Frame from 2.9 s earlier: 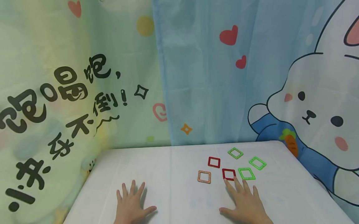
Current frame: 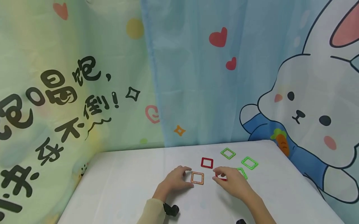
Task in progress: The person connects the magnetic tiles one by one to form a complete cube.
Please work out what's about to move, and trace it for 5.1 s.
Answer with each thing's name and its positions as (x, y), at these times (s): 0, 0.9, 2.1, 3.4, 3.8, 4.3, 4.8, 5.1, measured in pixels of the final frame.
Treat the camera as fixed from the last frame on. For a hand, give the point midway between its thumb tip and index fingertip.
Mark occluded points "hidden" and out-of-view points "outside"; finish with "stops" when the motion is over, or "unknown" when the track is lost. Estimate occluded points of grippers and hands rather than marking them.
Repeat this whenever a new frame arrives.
orange square magnetic tile: (197, 178) (190, 180) (177, 192) stops
red square magnetic tile with green back: (207, 163) (207, 163) (207, 163) (207, 162) (206, 162) (193, 164) (184, 169) (180, 173)
left hand: (203, 173) (198, 176) (186, 187) stops
right hand: (222, 171) (220, 153) (218, 152) (220, 159) (218, 154) (207, 157) (198, 164) (195, 167)

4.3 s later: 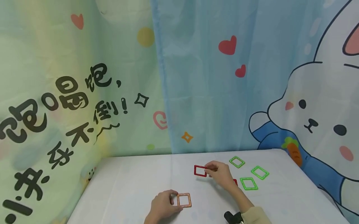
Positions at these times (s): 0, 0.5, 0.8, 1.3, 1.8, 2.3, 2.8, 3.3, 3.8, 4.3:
red square magnetic tile with green back: (201, 171) (191, 176) (187, 181) (183, 186) (183, 189) (183, 190) stops
right hand: (215, 165) (206, 171) (203, 174) (199, 178) (199, 181) (198, 182) (198, 182) (198, 183) (197, 183) (213, 177)

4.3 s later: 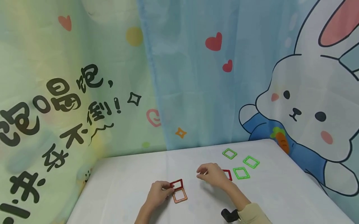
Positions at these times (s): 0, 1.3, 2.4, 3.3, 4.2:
red square magnetic tile: (227, 175) (225, 176) (193, 179) (185, 184) (185, 183)
right hand: (207, 170) (236, 167) (206, 172) (199, 177) (198, 176)

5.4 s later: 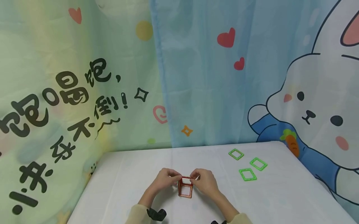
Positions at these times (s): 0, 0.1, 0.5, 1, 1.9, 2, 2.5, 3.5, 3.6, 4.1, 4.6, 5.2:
red square magnetic tile with green back: (180, 187) (180, 187) (180, 189) (180, 192) (180, 194) (180, 194) (181, 195) (184, 195) stops
green square magnetic tile: (248, 175) (248, 175) (248, 175) (248, 175) (248, 175) (248, 175) (248, 175) (247, 174) (247, 174) (243, 172) (225, 172) (201, 174)
left hand: (193, 172) (193, 172) (192, 174) (191, 175) (190, 178) (189, 178) (189, 179) (191, 181) stops
right hand: (202, 174) (201, 174) (200, 174) (200, 173) (251, 169) (256, 170) (261, 174) (257, 171) (257, 171) (254, 166) (236, 166) (214, 168)

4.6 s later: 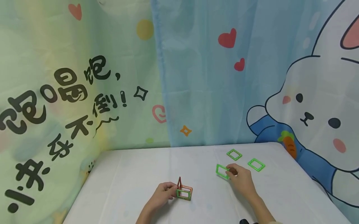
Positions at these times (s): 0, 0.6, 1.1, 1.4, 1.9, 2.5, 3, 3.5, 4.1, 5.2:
green square magnetic tile: (223, 172) (199, 174) (189, 181) (188, 182) (188, 183) (187, 183) (187, 183) (187, 182) (186, 182) (184, 181)
left hand: (191, 182) (191, 182) (190, 182) (191, 182) (191, 182) (190, 182) (190, 174) stops
right hand: (234, 166) (212, 168) (203, 174) (202, 175) (201, 175) (201, 176) (201, 176) (201, 176) (200, 175) (226, 169)

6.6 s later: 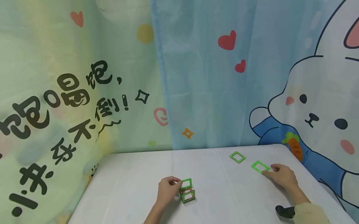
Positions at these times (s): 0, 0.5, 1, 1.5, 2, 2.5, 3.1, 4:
green square magnetic tile: (260, 167) (261, 167) (262, 166) (238, 165) (210, 172) (200, 181) (197, 188) (194, 189)
right hand: (274, 165) (274, 165) (275, 164) (251, 161) (223, 168) (214, 178) (210, 182) (207, 184)

